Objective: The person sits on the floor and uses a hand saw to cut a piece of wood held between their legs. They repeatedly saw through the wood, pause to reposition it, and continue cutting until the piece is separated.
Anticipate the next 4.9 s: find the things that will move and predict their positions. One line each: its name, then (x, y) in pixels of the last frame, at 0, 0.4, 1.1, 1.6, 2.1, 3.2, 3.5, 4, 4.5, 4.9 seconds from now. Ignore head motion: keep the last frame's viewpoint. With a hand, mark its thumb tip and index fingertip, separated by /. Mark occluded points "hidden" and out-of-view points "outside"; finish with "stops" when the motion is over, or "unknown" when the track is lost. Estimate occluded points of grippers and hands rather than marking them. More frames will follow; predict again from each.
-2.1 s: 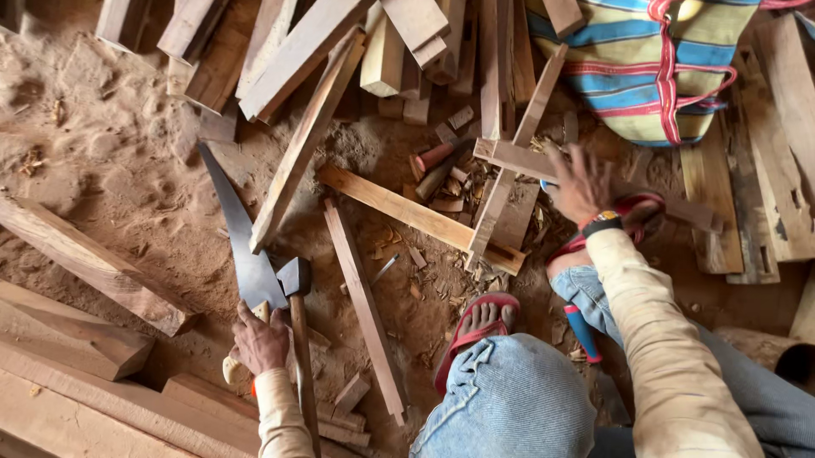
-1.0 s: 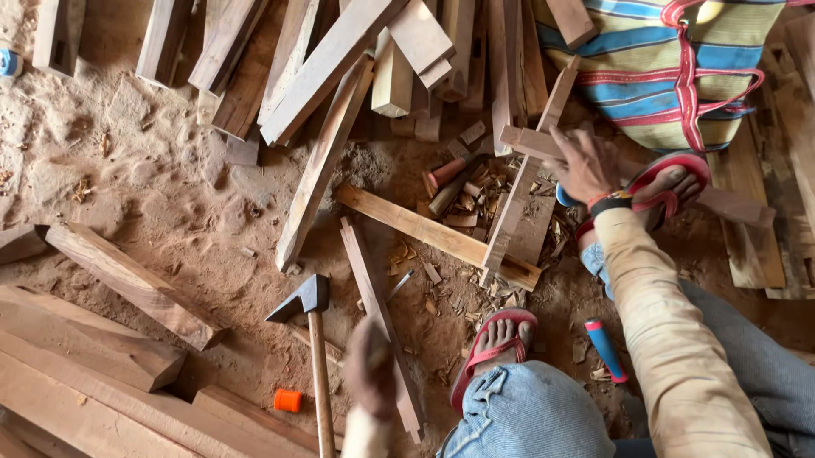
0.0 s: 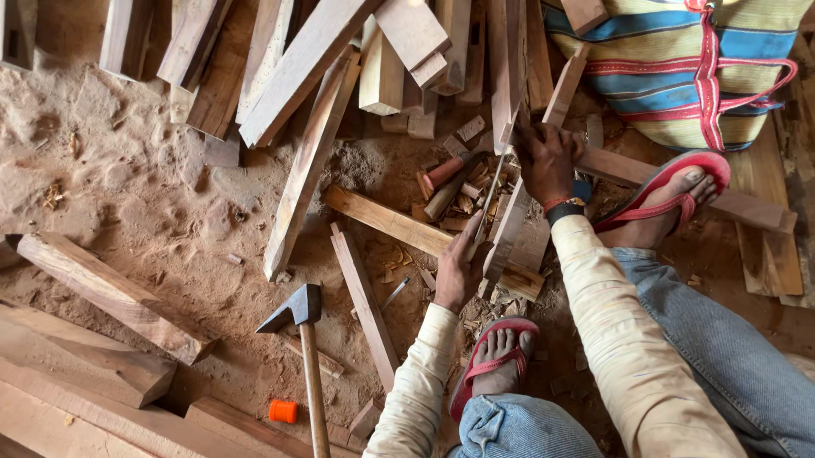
hand saw with pale wooden handle: (492, 191) (494, 192) (466, 249) (467, 278) (492, 245) (492, 245) (517, 179) (497, 229) (470, 290) (496, 224)
reddish-brown wooden batten with saw cuts: (652, 178) (652, 179) (647, 176) (625, 226) stops
left hand: (489, 247)/(477, 214) (487, 249)/(477, 219) (458, 315)/(447, 279) (452, 364)/(437, 321) (471, 335)/(466, 299) (468, 332)/(466, 299) (503, 251)/(496, 216) (478, 300)/(478, 269) (444, 390)/(440, 354) (476, 293)/(475, 260)
right hand: (517, 146)/(518, 129) (515, 144)/(518, 126) (561, 156)/(559, 115) (552, 199)/(557, 162) (519, 187)/(521, 170) (521, 188)/(519, 175) (522, 188)/(521, 172) (518, 188)/(528, 163) (514, 184)/(531, 162) (520, 181)/(526, 159)

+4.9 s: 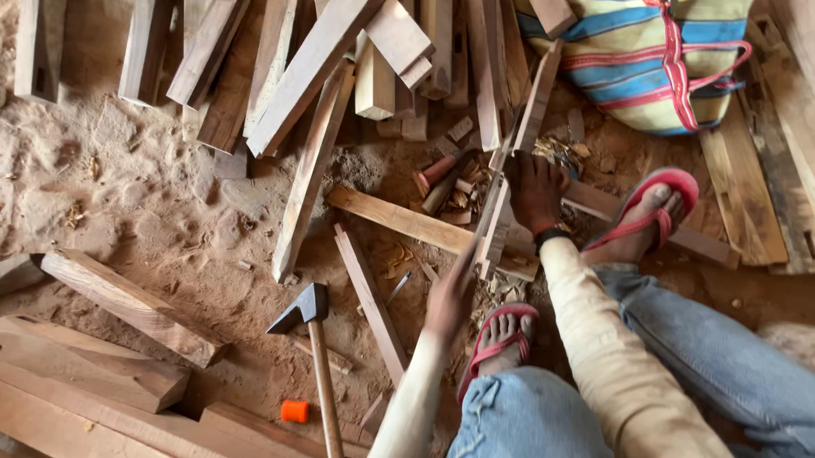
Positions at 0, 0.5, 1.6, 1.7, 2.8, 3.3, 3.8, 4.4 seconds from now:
hand saw with pale wooden handle: (489, 210) (502, 161) (473, 275) (493, 203) (464, 274) (479, 224) (500, 166) (497, 175)
left hand: (476, 278)/(471, 244) (488, 245)/(484, 210) (456, 366)/(452, 327) (475, 270)/(479, 228) (437, 384)/(434, 348) (463, 304)/(461, 272) (480, 256)/(478, 221) (481, 254)/(479, 215)

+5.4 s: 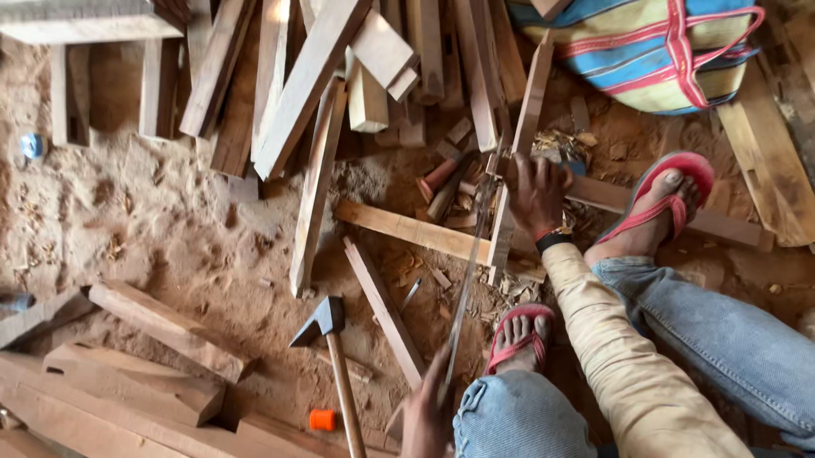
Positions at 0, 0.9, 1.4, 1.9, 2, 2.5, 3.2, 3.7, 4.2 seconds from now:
hand saw with pale wooden handle: (470, 274) (500, 160) (426, 283) (434, 256) (432, 255) (434, 246) (433, 242) (432, 234) (452, 252)
reddish-brown wooden batten with saw cuts: (627, 201) (630, 202) (628, 201) (627, 198) (629, 200) (628, 199) (664, 81) (638, 135) (620, 181)
left hand: (456, 373)/(445, 342) (482, 255)/(479, 218) (428, 379)/(414, 356) (445, 360)/(432, 341) (447, 363)/(435, 349) (450, 348)/(444, 350) (448, 352)/(428, 329) (448, 346)/(438, 341) (458, 338)/(437, 310)
right hand: (508, 178)/(517, 156) (511, 171)/(515, 154) (537, 182)/(551, 165) (506, 202)/(512, 187) (496, 194)/(495, 180) (542, 196)/(553, 192) (629, 92)/(660, 67) (603, 131)/(600, 103) (563, 178)/(559, 158)

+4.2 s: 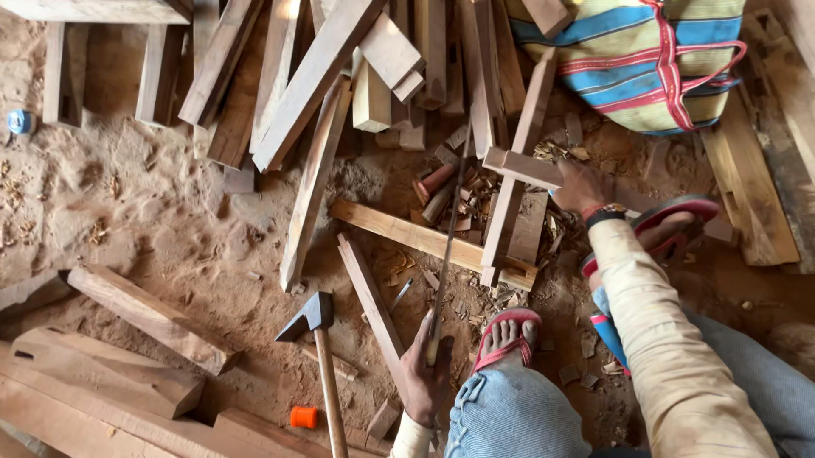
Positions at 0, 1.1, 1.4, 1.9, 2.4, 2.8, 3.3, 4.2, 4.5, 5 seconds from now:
hand saw with pale wooden handle: (447, 254) (492, 173) (469, 245) (476, 232) (495, 165) (464, 259) (454, 293) (481, 193) (460, 261) (485, 182)
left hand: (448, 340)/(429, 311) (485, 238)/(477, 206) (462, 324)/(449, 291) (469, 299)/(464, 265) (484, 229)/(480, 193) (455, 331)/(450, 298) (443, 384)/(433, 351) (468, 263)/(466, 227) (451, 344)/(439, 310) (473, 239)/(470, 201)
right hand: (557, 190)/(554, 170) (500, 171)/(500, 155) (499, 169)/(499, 153) (499, 170)/(501, 155) (499, 168)/(510, 144) (494, 171)/(509, 147) (494, 169)/(510, 146) (500, 170)/(509, 142) stops

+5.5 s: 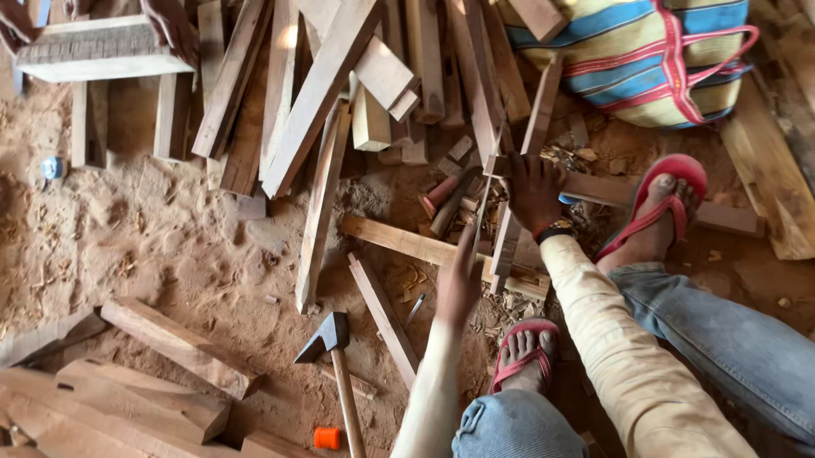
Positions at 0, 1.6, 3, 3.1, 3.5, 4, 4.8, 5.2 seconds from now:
hand saw with pale wooden handle: (484, 204) (474, 251) (462, 294) (462, 280) (471, 249) (491, 172) (434, 282) (415, 271)
reddish-brown wooden batten with saw cuts: (624, 195) (624, 195) (621, 196) (623, 194) (625, 192) (627, 192) (616, 188) (577, 188)
left hand: (481, 261)/(472, 230) (466, 329)/(458, 297) (455, 378)/(443, 347) (459, 356)/(448, 325) (467, 321)/(458, 287) (486, 240)/(474, 206) (439, 375)/(421, 352) (428, 378)/(418, 367)
right hand: (505, 177)/(512, 149) (505, 181)/(512, 153) (521, 185)/(509, 152) (517, 185)/(509, 152) (520, 184)/(512, 150) (512, 179)/(511, 147) (592, 197)/(585, 197) (587, 179)/(575, 176)

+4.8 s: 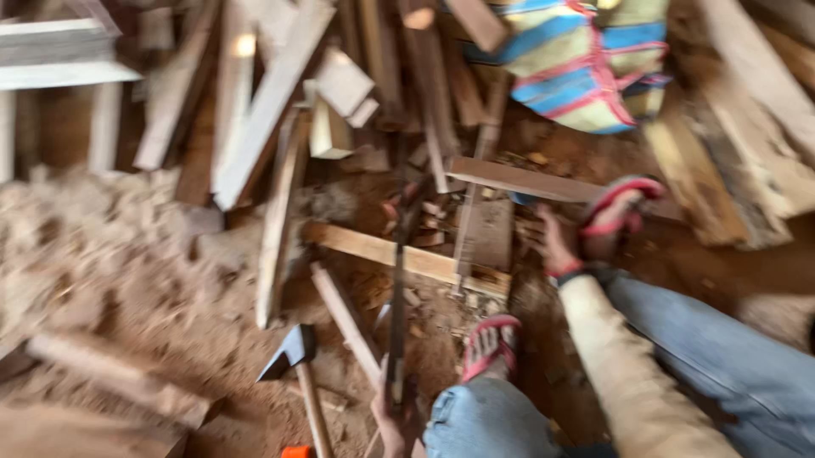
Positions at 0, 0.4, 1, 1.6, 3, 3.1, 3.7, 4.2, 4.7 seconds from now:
hand saw with pale wooden handle: (399, 286) (379, 277) (302, 330) (272, 345) (299, 325) (305, 312) stops
reddish-brown wooden batten with saw cuts: (563, 190) (528, 190) (341, 224) (402, 303) (374, 322) (374, 321) (364, 320) (361, 340) (463, 183)
long narrow pinkish wooden batten: (479, 182) (479, 182) (479, 182) (479, 182) (494, 184) (496, 184) (597, 159) (595, 177) (650, 158)
left hand: (408, 380)/(389, 358) (397, 384)/(387, 373) (372, 422)/(366, 418) (355, 423)/(334, 421) (390, 365)/(360, 350) (423, 363)/(385, 341) (407, 348)/(378, 319) (388, 371)/(347, 354) (464, 235)/(466, 205)
right hand: (542, 198)/(536, 199) (536, 182)/(526, 179) (375, 243)/(374, 222) (403, 305)/(398, 285) (480, 185)/(485, 192) (478, 195)/(479, 195) (537, 221)/(551, 195) (538, 230)/(552, 205) (590, 224)/(627, 208)

